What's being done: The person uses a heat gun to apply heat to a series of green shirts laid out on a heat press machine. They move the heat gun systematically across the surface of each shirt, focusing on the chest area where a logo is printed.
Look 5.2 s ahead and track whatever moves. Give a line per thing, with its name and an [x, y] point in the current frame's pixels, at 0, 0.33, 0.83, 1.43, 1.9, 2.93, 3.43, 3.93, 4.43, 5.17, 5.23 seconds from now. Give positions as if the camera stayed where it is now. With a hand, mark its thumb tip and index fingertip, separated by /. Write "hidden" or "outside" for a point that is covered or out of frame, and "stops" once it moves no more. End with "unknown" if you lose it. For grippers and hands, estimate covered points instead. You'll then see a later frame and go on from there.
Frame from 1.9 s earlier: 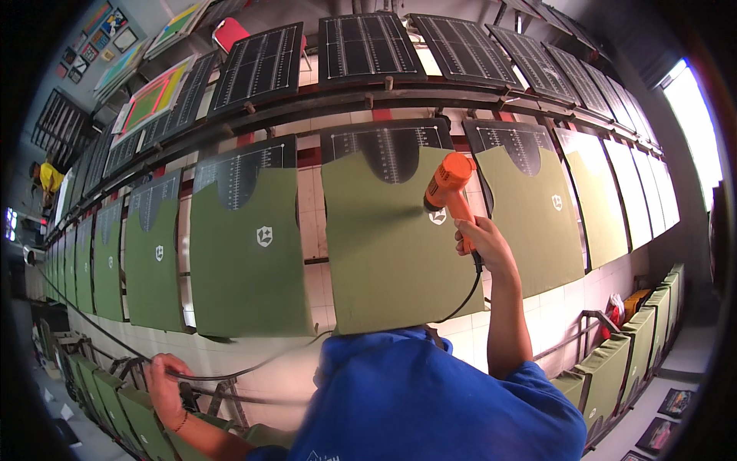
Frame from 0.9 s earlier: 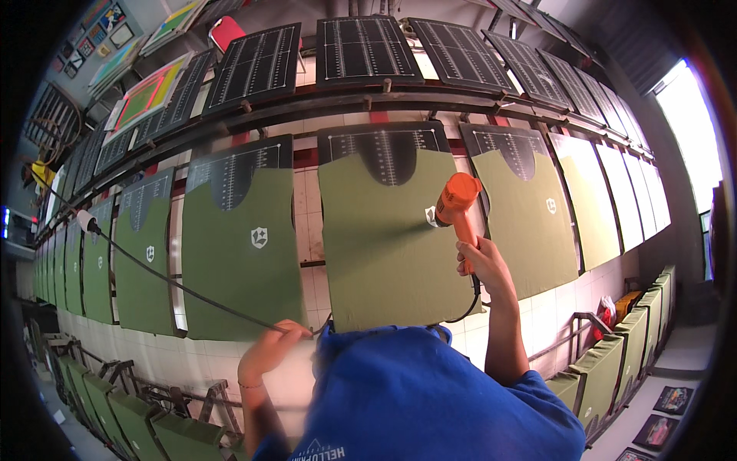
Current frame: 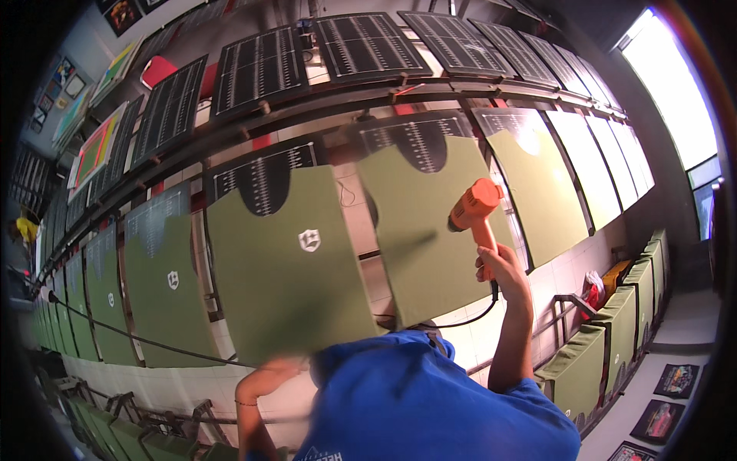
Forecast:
orange heat gun: [478, 211] [505, 176] [495, 171] [501, 184] [499, 172] [579, 158] [576, 159] [582, 165] [577, 155] [617, 166] [618, 163]
black power cord: [253, 365] [312, 355] [343, 307] [324, 294] [326, 293] [534, 318] [514, 276] [503, 273] [493, 282] [561, 242] [563, 242]
left hand: [295, 367]/[305, 368] [360, 351]/[371, 353] [373, 298]/[379, 302] [325, 282]/[338, 288] [327, 283]/[338, 288] [530, 309]/[530, 301] [537, 269]/[537, 269] [522, 269]/[517, 275] [527, 277]/[519, 280] [583, 245]/[575, 251] [585, 245]/[576, 251]
right hand: [481, 247]/[478, 252] [516, 203]/[512, 212] [506, 203]/[503, 211] [513, 219]/[510, 224] [509, 203]/[506, 211] [585, 178]/[581, 184] [585, 180]/[582, 186] [589, 187]/[585, 193] [584, 175]/[580, 182] [619, 182]/[616, 186] [620, 179]/[618, 183]

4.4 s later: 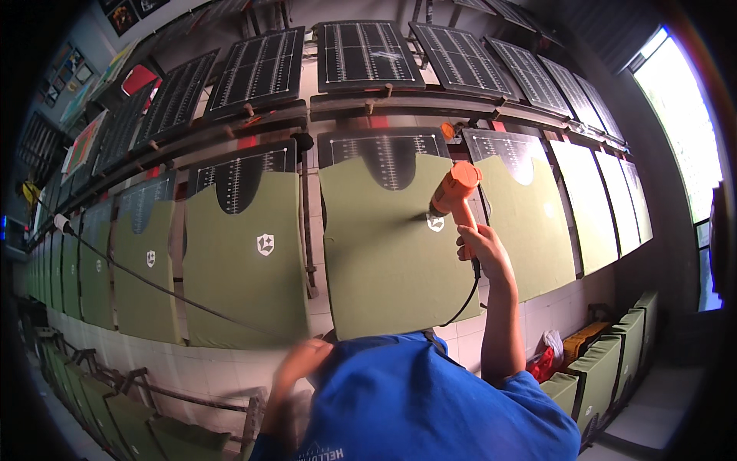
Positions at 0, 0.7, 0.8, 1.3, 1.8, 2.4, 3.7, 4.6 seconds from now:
orange heat gun: [457, 194] [571, 213] [575, 209] [571, 190] [574, 201] [572, 191] [619, 192] [620, 198]
black power cord: [276, 338] [389, 321] [398, 320] [456, 304] [458, 296] [452, 294] [534, 272] [532, 274]
left hand: [330, 347]/[330, 346] [453, 328]/[446, 330] [465, 327]/[455, 329] [471, 297]/[470, 298] [469, 288]/[465, 291] [467, 288]/[462, 291] [541, 274]/[538, 273] [538, 275]/[537, 274]
right hand: [461, 227]/[459, 236] [568, 238]/[564, 244] [574, 234]/[569, 239] [576, 212]/[571, 220] [580, 227]/[577, 232] [577, 214]/[572, 221] [620, 212]/[617, 214] [621, 218]/[620, 221]

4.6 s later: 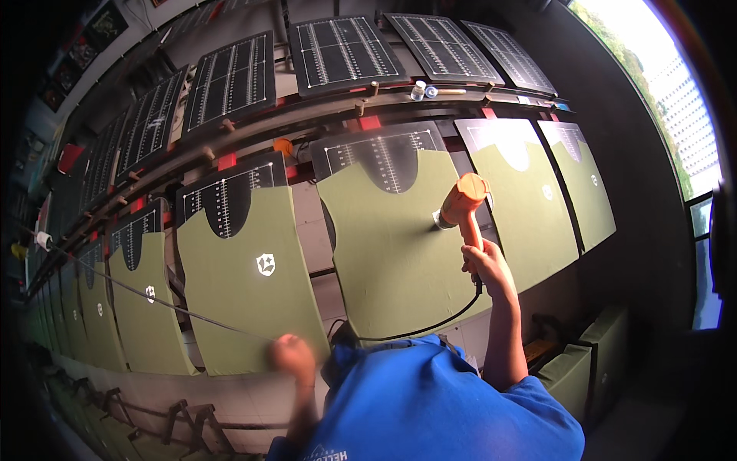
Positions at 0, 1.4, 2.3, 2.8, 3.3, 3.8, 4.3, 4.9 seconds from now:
orange heat gun: [465, 205] [576, 174] [574, 178] [575, 183] [583, 183] [620, 174] [614, 167] [615, 169]
black power cord: [274, 340] [509, 326] [478, 287] [482, 296] [443, 314] [524, 288] [539, 267] [534, 266]
left hand: [293, 340]/[290, 339] [503, 329]/[506, 321] [492, 285]/[496, 279] [495, 295]/[499, 290] [487, 310]/[490, 308] [532, 287]/[532, 286] [557, 270]/[557, 269] [541, 259]/[543, 264]
right hand: [463, 248]/[467, 253] [578, 203]/[577, 208] [579, 206]/[579, 211] [580, 212]/[580, 217] [590, 212]/[588, 217] [621, 192]/[620, 197] stops

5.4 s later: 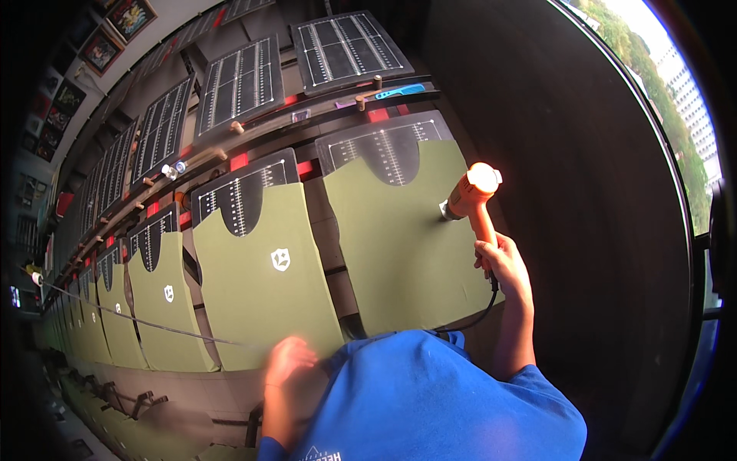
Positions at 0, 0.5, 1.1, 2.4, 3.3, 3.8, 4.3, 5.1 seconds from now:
orange heat gun: [474, 196] [478, 200] [529, 341] outside outside outside outside outside
black power cord: [256, 346] [251, 343] [393, 371] [548, 438] [593, 405] [592, 410] outside outside
right hand: [476, 243]/[478, 248] [475, 250]/[476, 251] [486, 369]/[491, 362] outside outside outside outside outside

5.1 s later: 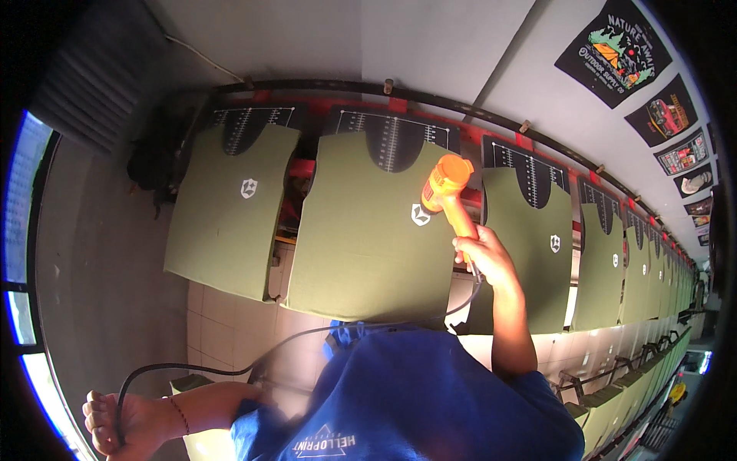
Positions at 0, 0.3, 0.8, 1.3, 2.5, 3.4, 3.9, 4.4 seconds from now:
orange heat gun: [447, 190] [452, 203] [431, 194] [575, 232] [584, 241] [594, 243] [637, 256] [637, 252]
black power cord: [173, 365] [169, 367] [164, 356] [318, 389] [443, 382] [513, 366] [605, 333] [609, 324]
left hand: [102, 442]/[95, 400] [97, 444]/[100, 414] [90, 424]/[84, 383] outside outside outside [634, 401]/[629, 385] [637, 383]/[633, 372]
right hand: [455, 243]/[456, 240] [458, 258]/[457, 254] [443, 249]/[444, 246] [571, 267]/[569, 266] [583, 274]/[579, 274] [595, 281]/[592, 279] [633, 278]/[630, 279] [633, 277]/[630, 276]

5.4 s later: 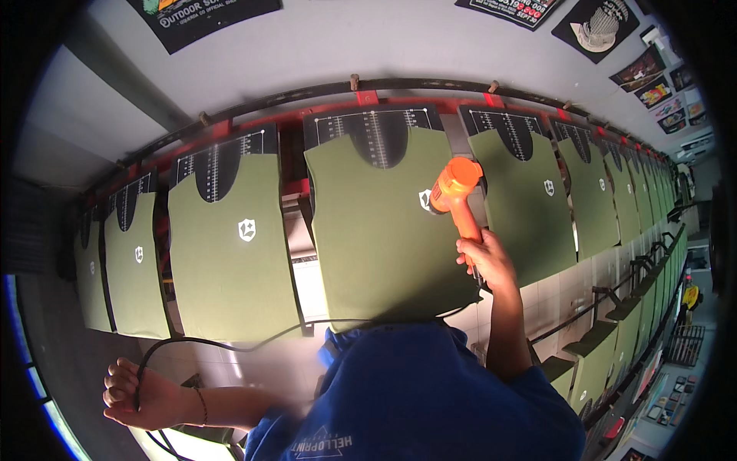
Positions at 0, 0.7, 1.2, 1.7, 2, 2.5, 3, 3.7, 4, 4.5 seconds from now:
orange heat gun: [456, 192] [550, 169] [573, 172] [577, 173] [576, 177] [577, 184] [595, 181] [621, 175] stops
black power cord: [179, 339] [384, 340] [522, 343] [509, 318] [505, 310] [506, 318] [567, 274] [618, 243] [624, 232] [626, 219]
left hand: [109, 409]/[126, 401] outside/[351, 456] outside/[553, 429] [528, 442]/[532, 409] [520, 438]/[529, 401] [516, 437]/[529, 400] [607, 344]/[604, 326] [654, 277]/[648, 271] [656, 257]/[647, 260] [657, 240]/[649, 242]
right hand: [459, 243]/[461, 240] [550, 206]/[548, 206] [576, 204]/[572, 204] [581, 203]/[577, 204] [581, 208]/[577, 209] [583, 216]/[579, 215] [602, 210]/[597, 209] [623, 196]/[620, 198] stops

